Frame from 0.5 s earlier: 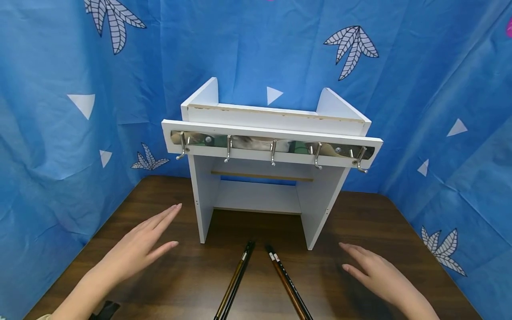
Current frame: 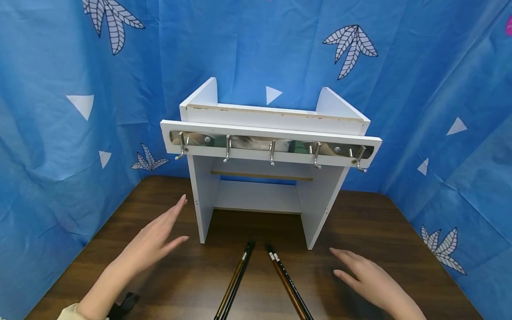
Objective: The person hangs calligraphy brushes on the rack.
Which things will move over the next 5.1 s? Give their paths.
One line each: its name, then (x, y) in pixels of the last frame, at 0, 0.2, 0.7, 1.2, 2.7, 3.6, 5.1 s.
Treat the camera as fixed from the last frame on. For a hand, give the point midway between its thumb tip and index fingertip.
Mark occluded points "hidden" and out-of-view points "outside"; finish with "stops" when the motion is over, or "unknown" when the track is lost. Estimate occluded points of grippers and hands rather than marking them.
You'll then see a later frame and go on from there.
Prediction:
left hand: (183, 221) (186, 218) (188, 215) (190, 214) (193, 211) stops
right hand: (332, 263) (327, 267) (317, 272) (303, 275) (291, 291) (292, 294) (297, 289)

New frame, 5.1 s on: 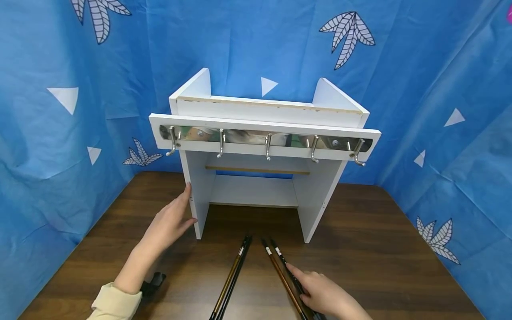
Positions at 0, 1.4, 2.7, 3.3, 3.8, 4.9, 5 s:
black calligraphy brush: (294, 279) (296, 280) (296, 278) (296, 276) (297, 272) (298, 261) (298, 259)
right hand: (293, 284) (293, 284) (295, 284) (294, 282) (294, 276) (296, 261) (297, 260)

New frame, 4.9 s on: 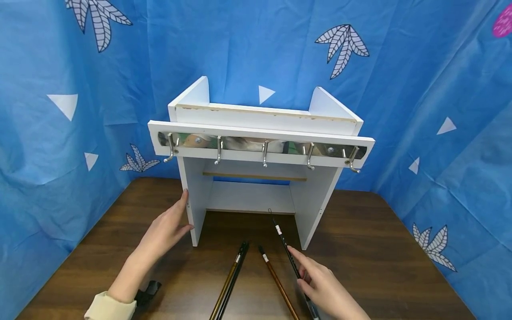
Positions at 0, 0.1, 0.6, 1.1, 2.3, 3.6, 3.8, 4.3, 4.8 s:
black calligraphy brush: (295, 268) (295, 265) (297, 261) (299, 257) (301, 248) (310, 242) (311, 241) (314, 234) (314, 235)
right hand: (293, 267) (294, 266) (297, 260) (299, 256) (301, 251) (312, 247) (313, 245) (316, 240) (316, 241)

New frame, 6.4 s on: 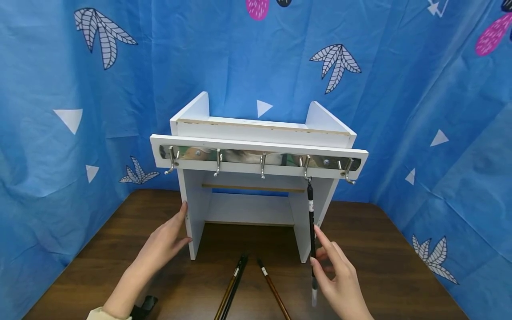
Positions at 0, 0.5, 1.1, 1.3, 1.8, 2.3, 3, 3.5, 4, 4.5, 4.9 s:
black calligraphy brush: (313, 244) (310, 244) (309, 243) (309, 242) (308, 241) (307, 239) (306, 237) (305, 235) (303, 233) (299, 229) (298, 227)
right hand: (315, 250) (313, 249) (311, 247) (311, 246) (310, 245) (310, 244) (308, 242) (308, 240) (304, 239) (298, 238) (296, 238)

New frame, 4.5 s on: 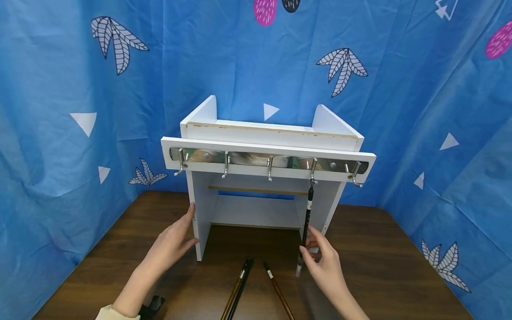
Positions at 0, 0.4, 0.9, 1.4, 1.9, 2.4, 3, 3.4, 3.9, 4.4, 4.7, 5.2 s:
right hand: (304, 240) (302, 240) (300, 240) (299, 241) (303, 249) (310, 256) (307, 278) (302, 287) (295, 288) (285, 300) (282, 301) (280, 303)

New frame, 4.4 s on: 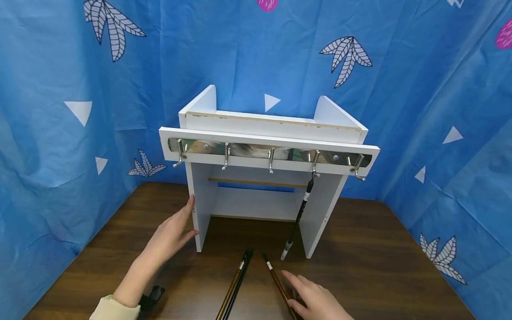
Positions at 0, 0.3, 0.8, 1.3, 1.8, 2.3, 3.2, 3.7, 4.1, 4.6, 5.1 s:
right hand: (284, 292) (281, 293) (279, 295) (278, 300) (280, 301) (282, 301) (285, 301) (285, 301) (284, 301) (282, 299) (281, 298)

